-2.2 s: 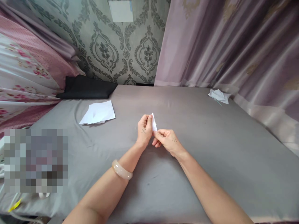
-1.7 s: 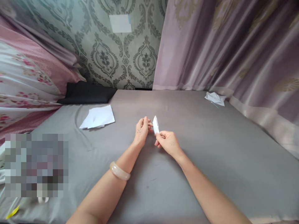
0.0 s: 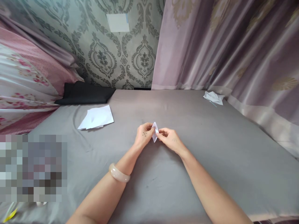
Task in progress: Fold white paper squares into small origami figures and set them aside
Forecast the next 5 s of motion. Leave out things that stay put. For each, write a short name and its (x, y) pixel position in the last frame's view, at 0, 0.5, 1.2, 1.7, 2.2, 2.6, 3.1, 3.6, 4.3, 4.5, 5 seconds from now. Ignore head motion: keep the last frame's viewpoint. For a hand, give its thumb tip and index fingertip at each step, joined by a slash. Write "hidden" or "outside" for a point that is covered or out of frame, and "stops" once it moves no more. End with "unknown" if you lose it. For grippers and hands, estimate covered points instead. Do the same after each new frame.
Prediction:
small white origami figure: (155, 132) (159, 135) (160, 137) (159, 133) (158, 136) (159, 135) (157, 134) (159, 135) stops
left hand: (155, 128)/(157, 127) (159, 130)/(160, 131) (162, 132)/(163, 131) (158, 129)/(159, 128) (155, 135)/(156, 136) (156, 134)/(156, 135) (154, 135)/(156, 130) (153, 134)/(158, 133) (156, 137)/(160, 138) stops
right hand: (157, 134)/(155, 133) (160, 129)/(158, 128) (163, 129)/(159, 130) (159, 131)/(157, 132) (159, 136)/(160, 138) (163, 138)/(160, 136) (162, 142)/(162, 146) (168, 138)/(165, 142) (166, 137)/(164, 140) (166, 138)/(163, 139) (163, 142)/(162, 140)

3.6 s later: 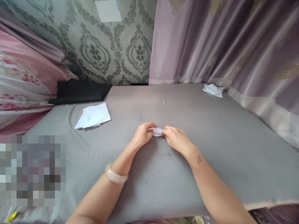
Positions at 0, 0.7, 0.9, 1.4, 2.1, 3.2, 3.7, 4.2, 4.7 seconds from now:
small white origami figure: (157, 131) (158, 131) (159, 132) (158, 132) (158, 131) (149, 123) (157, 129) stops
left hand: (151, 131)/(157, 128) (154, 133)/(158, 133) (156, 131)/(158, 134) (155, 132)/(157, 134) (153, 131)/(156, 134) (149, 122)/(151, 121) (156, 126)/(156, 130) (153, 130)/(153, 133) (152, 130)/(152, 130)
right hand: (167, 134)/(163, 137) (164, 133)/(162, 136) (165, 133)/(162, 135) (161, 138)/(161, 135) (163, 135)/(161, 134) (154, 130)/(152, 126) (157, 127)/(155, 129) (156, 130)/(156, 133) (160, 126)/(158, 127)

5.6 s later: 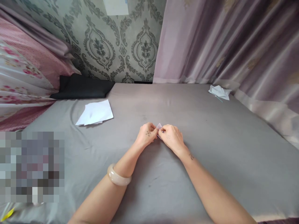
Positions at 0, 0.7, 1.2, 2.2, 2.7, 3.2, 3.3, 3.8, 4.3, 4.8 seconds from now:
small white origami figure: (159, 129) (158, 130) (158, 130) (159, 132) (208, 106) (208, 104) (210, 105) (210, 105) (209, 103) (211, 105)
left hand: (157, 130)/(157, 131) (156, 127)/(155, 125) (156, 127)/(157, 129) (157, 125)/(158, 128) (158, 122)/(155, 122) stops
right hand: (160, 131)/(161, 135) (162, 140)/(159, 142) (160, 140)/(156, 138) (163, 140)/(160, 144) (210, 112)/(206, 112) (211, 110)/(209, 106) (212, 112)/(211, 105) (214, 110)/(211, 107) (211, 110)/(209, 107) (214, 111)/(216, 106)

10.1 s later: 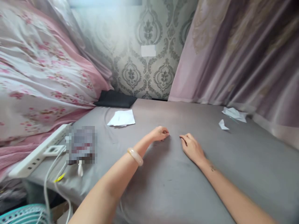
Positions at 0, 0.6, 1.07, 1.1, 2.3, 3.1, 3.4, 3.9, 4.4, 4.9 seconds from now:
white paper square: (124, 117) (124, 117) (126, 117) (126, 117) (178, 128) (177, 139) (178, 143) (177, 141) (176, 138) (175, 139)
left hand: (167, 133)/(169, 134) (122, 118)/(118, 113) (127, 121)/(119, 120) (127, 121)/(119, 120) (173, 127)/(173, 130) (162, 142)/(170, 135) (163, 147)/(172, 146) (167, 145)/(171, 146) (169, 140)/(166, 143) (168, 140)/(164, 143)
right hand: (182, 140)/(179, 137) (183, 140)/(179, 137) (183, 140)/(179, 137) (183, 140)/(179, 137) (192, 131)/(182, 137) (182, 139)/(184, 148) (185, 139)/(187, 147) (183, 152)/(180, 149) (184, 142)/(186, 150) (184, 142)/(187, 148)

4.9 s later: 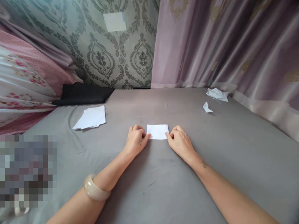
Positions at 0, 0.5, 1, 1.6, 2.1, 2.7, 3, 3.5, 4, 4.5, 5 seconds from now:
white paper square: (157, 132) (158, 131) (157, 132) (158, 124) (161, 130) (160, 135) (160, 138) (158, 137) stops
left hand: (149, 134)/(146, 139) (153, 144)/(160, 138) (145, 149)/(152, 141) (152, 130)/(152, 133) (154, 131)/(154, 135) (150, 139)/(158, 134) (153, 143)/(156, 141) (153, 142)/(157, 142) (153, 137)/(153, 139) (152, 134)/(151, 141) (151, 134)/(150, 142)
right hand: (167, 133)/(171, 140) (159, 143)/(154, 133) (157, 144)/(163, 130) (176, 123)/(169, 123) (164, 130)/(162, 133) (165, 133)/(163, 137) (163, 138)/(164, 131) (161, 149)/(157, 141) (163, 135)/(165, 144) (163, 133)/(168, 141) (163, 133)/(169, 141)

